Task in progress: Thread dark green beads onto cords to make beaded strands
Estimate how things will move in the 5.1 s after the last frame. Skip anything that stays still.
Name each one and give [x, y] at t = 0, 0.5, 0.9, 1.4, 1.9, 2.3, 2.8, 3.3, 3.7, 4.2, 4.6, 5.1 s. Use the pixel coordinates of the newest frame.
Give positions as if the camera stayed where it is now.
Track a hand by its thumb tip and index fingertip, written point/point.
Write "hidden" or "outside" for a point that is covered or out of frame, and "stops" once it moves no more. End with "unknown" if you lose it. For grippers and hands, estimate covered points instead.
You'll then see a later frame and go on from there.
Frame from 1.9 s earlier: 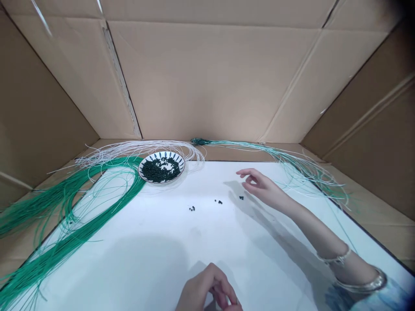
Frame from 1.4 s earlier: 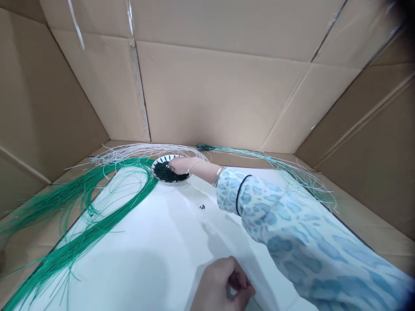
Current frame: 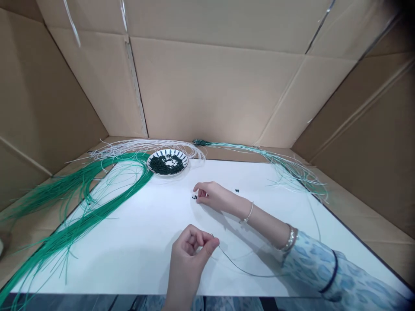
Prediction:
green and white cord pair: [276, 276] [324, 251] [339, 264] [344, 266] [351, 266] [351, 266] [352, 266] [353, 265] [357, 260] [378, 271] [383, 265] [380, 263]
left hand: [216, 236]/[199, 249] [226, 234]/[209, 231] [242, 238]/[231, 236] [242, 241]/[247, 250] [248, 240]/[249, 249] [246, 243]/[250, 252] [246, 247]/[248, 254] [251, 246]/[250, 254] [261, 246]/[252, 256] [198, 198]/[201, 197] stops
right hand: [193, 197]/[193, 193] [238, 258]/[233, 247] [244, 248]/[241, 258] [248, 252]/[242, 258] [252, 254]/[243, 254] [254, 256]/[249, 263] [253, 258]/[253, 273] [255, 258]/[257, 275] [255, 253]/[257, 263] [250, 230]/[253, 243] [248, 231]/[247, 242] [248, 232]/[248, 241]

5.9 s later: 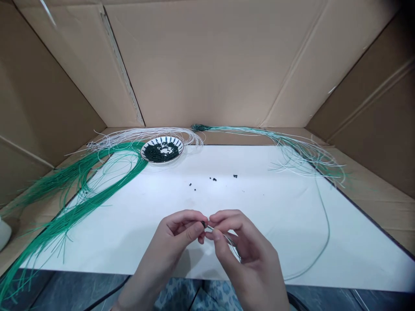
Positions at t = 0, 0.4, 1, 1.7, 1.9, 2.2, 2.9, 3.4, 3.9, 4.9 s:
green and white cord pair: [326, 246] [308, 244] [303, 242] [311, 249] [309, 245] [322, 246] [339, 249] [344, 250] [340, 252] [335, 250]
dark green bead: [204, 225] [188, 231] [186, 234] [196, 241] [198, 237] [208, 231] [229, 241] [248, 250] [248, 258] [246, 259]
dark green bead: hidden hidden hidden hidden hidden hidden hidden [213, 229] [215, 233] [213, 239]
left hand: [208, 222]/[207, 221] [203, 231]/[202, 232] [202, 235]/[199, 234] [210, 244]/[209, 248] [210, 240]/[208, 239] [215, 237]/[214, 232] [213, 228]/[209, 239] [219, 227]/[213, 229] [222, 233]/[212, 228] [220, 239]/[210, 234]
right hand: [213, 229]/[214, 240] [206, 236]/[204, 249] [204, 241]/[202, 255] [206, 244]/[206, 255] [207, 235]/[209, 249] [212, 232]/[214, 246] [221, 237]/[222, 244] [221, 231]/[220, 244] [222, 238]/[225, 253] [218, 248]/[222, 260]

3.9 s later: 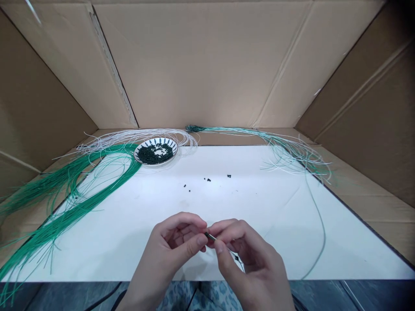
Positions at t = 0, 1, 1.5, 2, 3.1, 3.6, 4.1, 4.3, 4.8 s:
green and white cord pair: [324, 246] [320, 245] [321, 248] [328, 253] [320, 257] [320, 257] [327, 262] [327, 263] [325, 259]
dark green bead: [237, 257] [235, 261] [239, 265] [242, 266] hidden hidden hidden hidden hidden
dark green bead: [207, 234] [205, 241] [206, 244] [207, 250] [209, 255] [210, 258] [211, 265] [211, 263] [210, 258]
left hand: [214, 234]/[205, 229] [212, 240]/[203, 235] [211, 244]/[207, 242] [211, 247]/[214, 255] [206, 252]/[205, 249] [205, 253]/[207, 255] [203, 267]/[198, 244] [204, 263]/[203, 251] [202, 255]/[207, 255]
right hand: [215, 238]/[218, 254] [211, 249]/[215, 260] [215, 255]/[220, 269] [217, 259]/[219, 270] [210, 262]/[229, 269] [212, 267]/[231, 274] [212, 271]/[234, 279] [214, 271]/[235, 279] [215, 273]/[232, 277]

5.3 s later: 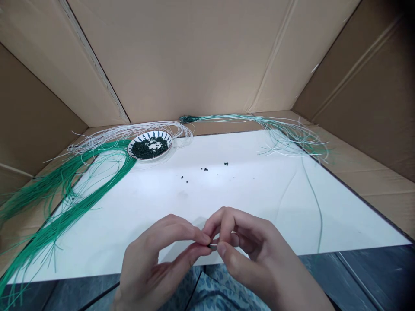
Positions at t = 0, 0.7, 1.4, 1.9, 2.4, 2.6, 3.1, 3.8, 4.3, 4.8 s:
green and white cord pair: [321, 233] [322, 236] [318, 232] [317, 230] [318, 229] [317, 231] [314, 225] [310, 224] [310, 226] [317, 232]
dark green bead: hidden hidden hidden hidden hidden hidden hidden [233, 258] [236, 263] [239, 265]
dark green bead: [209, 245] [209, 249] [207, 242] [207, 242] [209, 245] [206, 250] [201, 240] [199, 241] [201, 242] [205, 248]
left hand: [201, 247]/[205, 242] [202, 245]/[204, 238] [197, 242]/[197, 234] [198, 243]/[197, 238] [200, 247]/[199, 234] [201, 250]/[191, 230] [193, 234]/[182, 205] [193, 239]/[181, 208] [202, 239]/[185, 209] [201, 241]/[191, 207]
right hand: [206, 250]/[225, 255] [207, 251]/[222, 254] [216, 253]/[224, 256] [219, 254]/[226, 255] [215, 256]/[224, 257] [206, 259]/[219, 259] [197, 247]/[212, 254] [203, 250]/[213, 254] [210, 249]/[213, 268] [212, 258]/[217, 264]

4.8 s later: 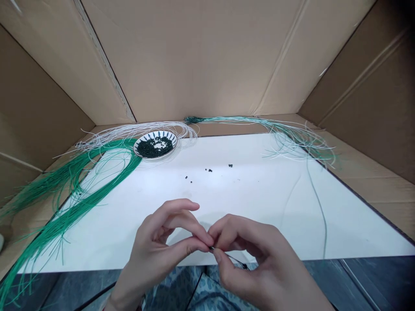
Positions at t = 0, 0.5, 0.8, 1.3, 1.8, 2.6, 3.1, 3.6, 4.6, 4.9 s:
green and white cord pair: [326, 238] [328, 232] [334, 231] [353, 230] [370, 230] [394, 228] [312, 222] [271, 221] [272, 227] [273, 227]
dark green bead: [244, 266] hidden hidden hidden hidden hidden [214, 231] [201, 239] [204, 240] [205, 241]
dark green bead: [211, 248] [208, 236] [212, 230] [219, 235] [219, 218] [213, 222] [208, 227] [195, 235] [199, 236] [200, 236]
dark green bead: [186, 177] [186, 177] [186, 177] [186, 177] [186, 177] [197, 190] [181, 217] [164, 226] [169, 228] [170, 228]
left hand: [207, 241]/[199, 207] [208, 235]/[199, 211] [207, 223]/[198, 209] [216, 228]/[208, 216] [210, 214]/[209, 199] [197, 185]/[196, 191] [183, 215]/[183, 215] [178, 229]/[172, 226] [177, 228]/[178, 236] [177, 228]/[178, 232]
right hand: [217, 258]/[223, 264] [206, 235]/[206, 251] [210, 230]/[210, 241] unknown

